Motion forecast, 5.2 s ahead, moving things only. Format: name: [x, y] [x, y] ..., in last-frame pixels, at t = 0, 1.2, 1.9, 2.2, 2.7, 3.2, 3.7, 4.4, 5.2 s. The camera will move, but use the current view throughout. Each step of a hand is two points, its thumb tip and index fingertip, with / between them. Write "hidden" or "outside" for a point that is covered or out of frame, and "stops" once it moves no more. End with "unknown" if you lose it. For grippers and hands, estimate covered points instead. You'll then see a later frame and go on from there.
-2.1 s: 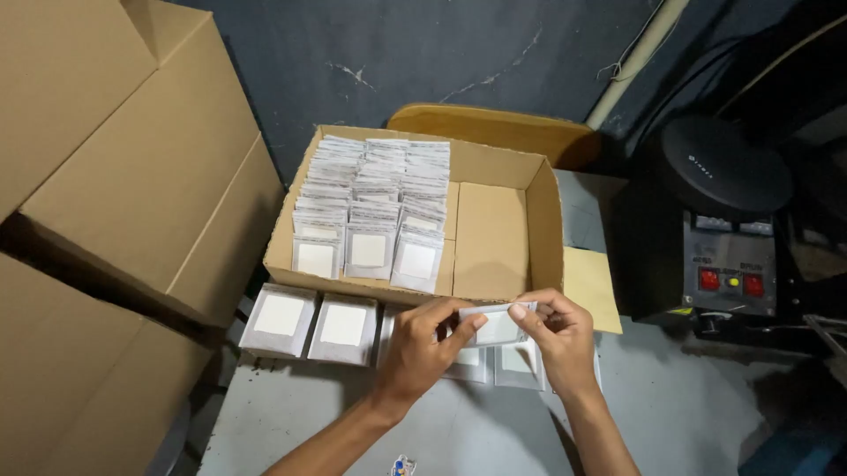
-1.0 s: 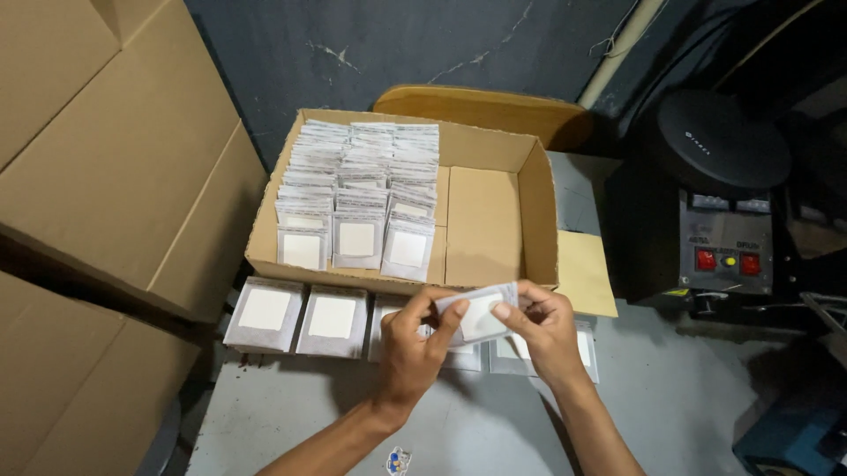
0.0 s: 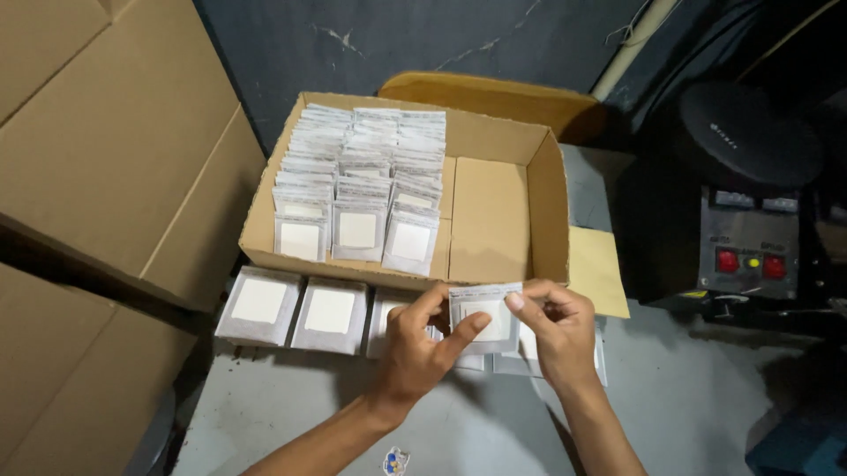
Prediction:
clear sachet with white square pad: [484, 319] [494, 300] [490, 314] [489, 320] [505, 316] [490, 322] [489, 325] [473, 299] [506, 320]
left hand: [485, 317]/[464, 320] [489, 312]/[473, 309] [485, 310]/[477, 310] [480, 305]/[483, 307] [498, 324]/[488, 319] [479, 305]/[476, 315] [472, 296]/[478, 313] [459, 287]/[454, 275] [444, 300]/[468, 267]
right hand: [510, 295]/[514, 310] [515, 287]/[527, 266] [507, 294]/[532, 252] [503, 295]/[528, 252] [509, 295]/[534, 252] [496, 299]/[521, 255] [506, 287]/[523, 252] [482, 313]/[504, 261] [499, 331]/[524, 261]

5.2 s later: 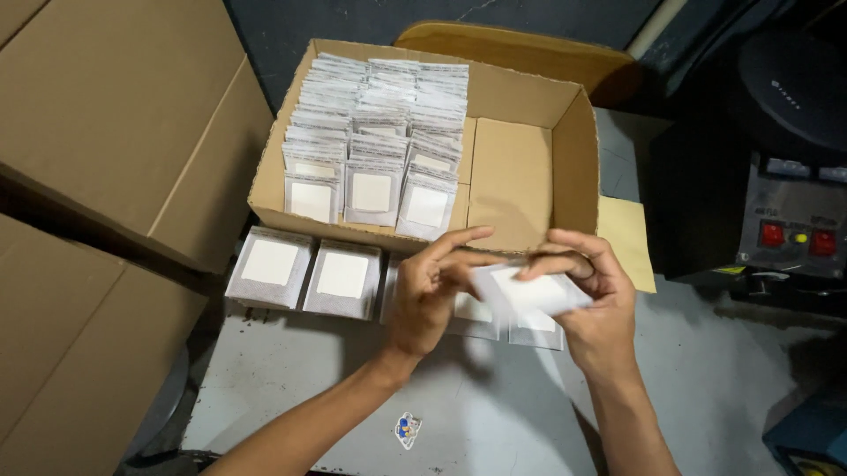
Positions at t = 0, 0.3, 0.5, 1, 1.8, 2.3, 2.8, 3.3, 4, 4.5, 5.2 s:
clear sachet with white square pad: [532, 294] [520, 273] [502, 246] [500, 249] [510, 239] [515, 257] [511, 257] [504, 288] [496, 293] [517, 253] [506, 255]
left hand: [471, 270]/[493, 236] [494, 272]/[483, 220] [478, 258]/[462, 217] [494, 263]/[486, 260] [487, 260]/[482, 246] [486, 259]/[493, 272] [505, 278]/[497, 264] [496, 265]/[485, 278] [485, 253]/[478, 291] [500, 272]/[493, 267] [467, 273]/[472, 251]
right hand: [525, 305]/[554, 231] [536, 272]/[562, 230] [565, 268]/[545, 226] [512, 279]/[536, 234] [534, 255]/[545, 233] [525, 254]/[529, 241] [514, 260]/[525, 241] [520, 266]/[520, 264] [532, 255]/[510, 270] [532, 258]/[536, 251] [526, 263]/[531, 250]

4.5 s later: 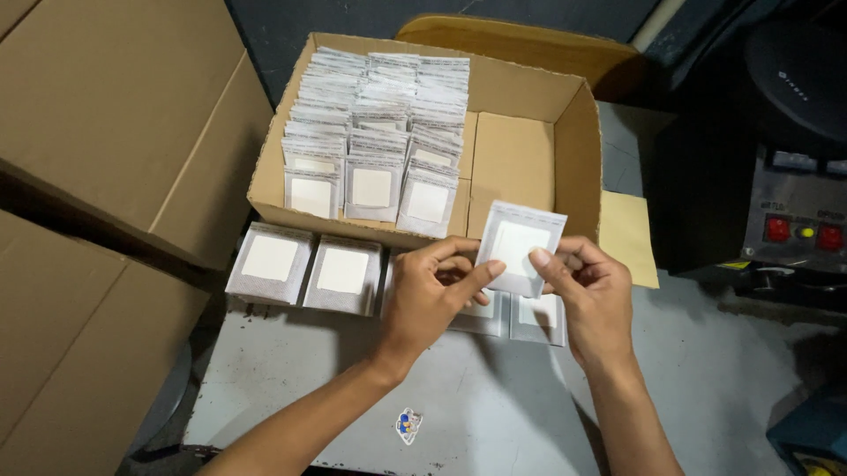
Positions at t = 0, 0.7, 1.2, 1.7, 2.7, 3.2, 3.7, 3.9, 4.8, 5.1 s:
clear sachet with white square pad: [519, 249] [508, 250] [500, 240] [501, 247] [452, 284] [421, 286] [419, 292] stops
left hand: [501, 268]/[494, 263] [468, 269]/[473, 247] [461, 270]/[470, 241] [461, 270]/[471, 243] [423, 229]/[427, 216] [425, 229]/[427, 220] [427, 235]/[426, 227] [425, 236]/[426, 225] [414, 222]/[413, 214] [336, 180]/[338, 161]
right hand: [534, 254]/[538, 247] [528, 259]/[533, 245] [515, 267]/[537, 225] [493, 294]/[524, 220] [474, 297]/[471, 286] [436, 294]/[451, 267] [425, 295]/[445, 277] [424, 303]/[437, 286] [406, 323]/[397, 300] [397, 332]/[394, 301]

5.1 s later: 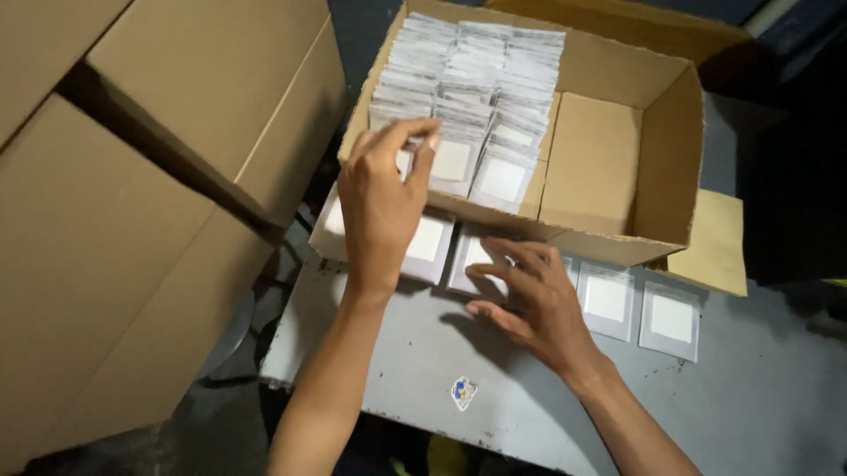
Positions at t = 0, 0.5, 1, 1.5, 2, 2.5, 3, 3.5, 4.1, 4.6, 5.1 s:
clear sachet with white square pad: [400, 161] [400, 161] [400, 161] [400, 162] [459, 138] [557, 236] [572, 261] [567, 273] [572, 256] [577, 294] [592, 271]
left hand: [436, 146]/[440, 128] [355, 140]/[374, 106] [345, 145]/[363, 111] [353, 138]/[360, 114] [416, 130]/[394, 107] [524, 233]/[510, 242] [542, 248]/[532, 260] [547, 240]/[537, 261] [569, 247]/[561, 237] [585, 253]/[567, 268] [575, 267]/[555, 261]
right hand: [470, 303]/[472, 273] [503, 234]/[494, 216] [416, 166]/[433, 164] [399, 173]/[425, 161] [493, 152]/[503, 143] [594, 223]/[583, 226] [606, 232]/[592, 244] [591, 247]/[582, 248] [582, 254]/[578, 258] [563, 276]/[579, 272] [613, 242]/[598, 251]

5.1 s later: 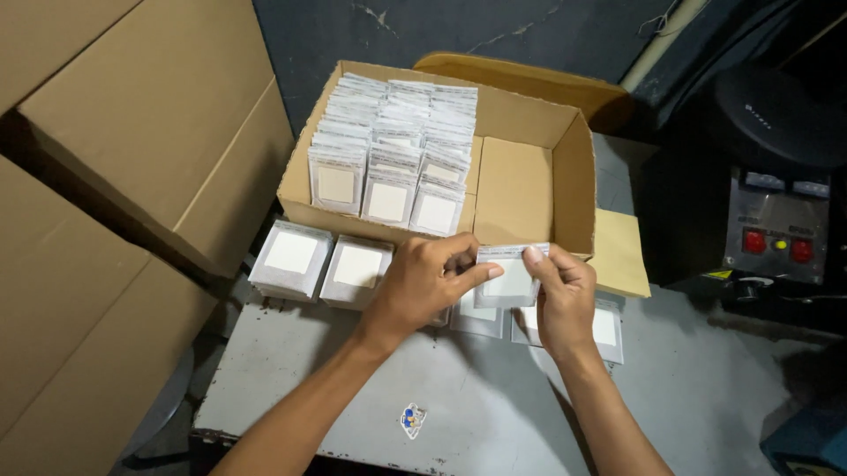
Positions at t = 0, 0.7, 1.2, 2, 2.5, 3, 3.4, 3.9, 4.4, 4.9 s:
clear sachet with white square pad: [510, 276] [511, 241] [506, 231] [517, 243] [509, 280] [494, 286] [492, 289] [491, 292] [490, 289] [501, 268]
left hand: [494, 272]/[477, 269] [501, 278]/[480, 257] [486, 260]/[477, 249] [492, 270]/[485, 283] [484, 243]/[472, 280] [487, 254]/[483, 271] [487, 257]/[483, 268] [487, 255]/[482, 267] [475, 249]/[479, 265] [485, 268]/[484, 263]
right hand: [526, 250]/[516, 260] [519, 252]/[519, 244] [528, 245]/[514, 241] [515, 249]/[519, 252] [497, 280]/[514, 271] [505, 262]/[524, 227] [504, 260]/[522, 225] [498, 263]/[518, 227] [518, 249]/[524, 224] [520, 248]/[540, 216]

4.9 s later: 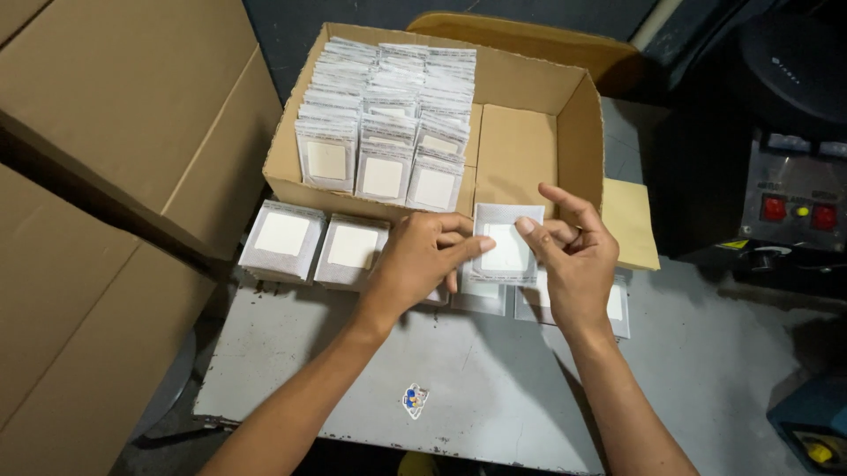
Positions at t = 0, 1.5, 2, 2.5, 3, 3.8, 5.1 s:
clear sachet with white square pad: [506, 245] [495, 211] [496, 208] [496, 215] [483, 224] [433, 273] [421, 265]
left hand: [488, 245]/[487, 240] [487, 240]/[455, 166] [473, 222]/[459, 169] [466, 216]/[467, 206] [460, 226]/[455, 184] [430, 193]/[431, 181] [403, 239]/[412, 247]
right hand: [525, 223]/[547, 187] [514, 232]/[540, 185] [508, 235]/[536, 192] [527, 220]/[522, 220] [499, 238]/[509, 216] [451, 280]/[453, 260] [440, 278]/[452, 257]

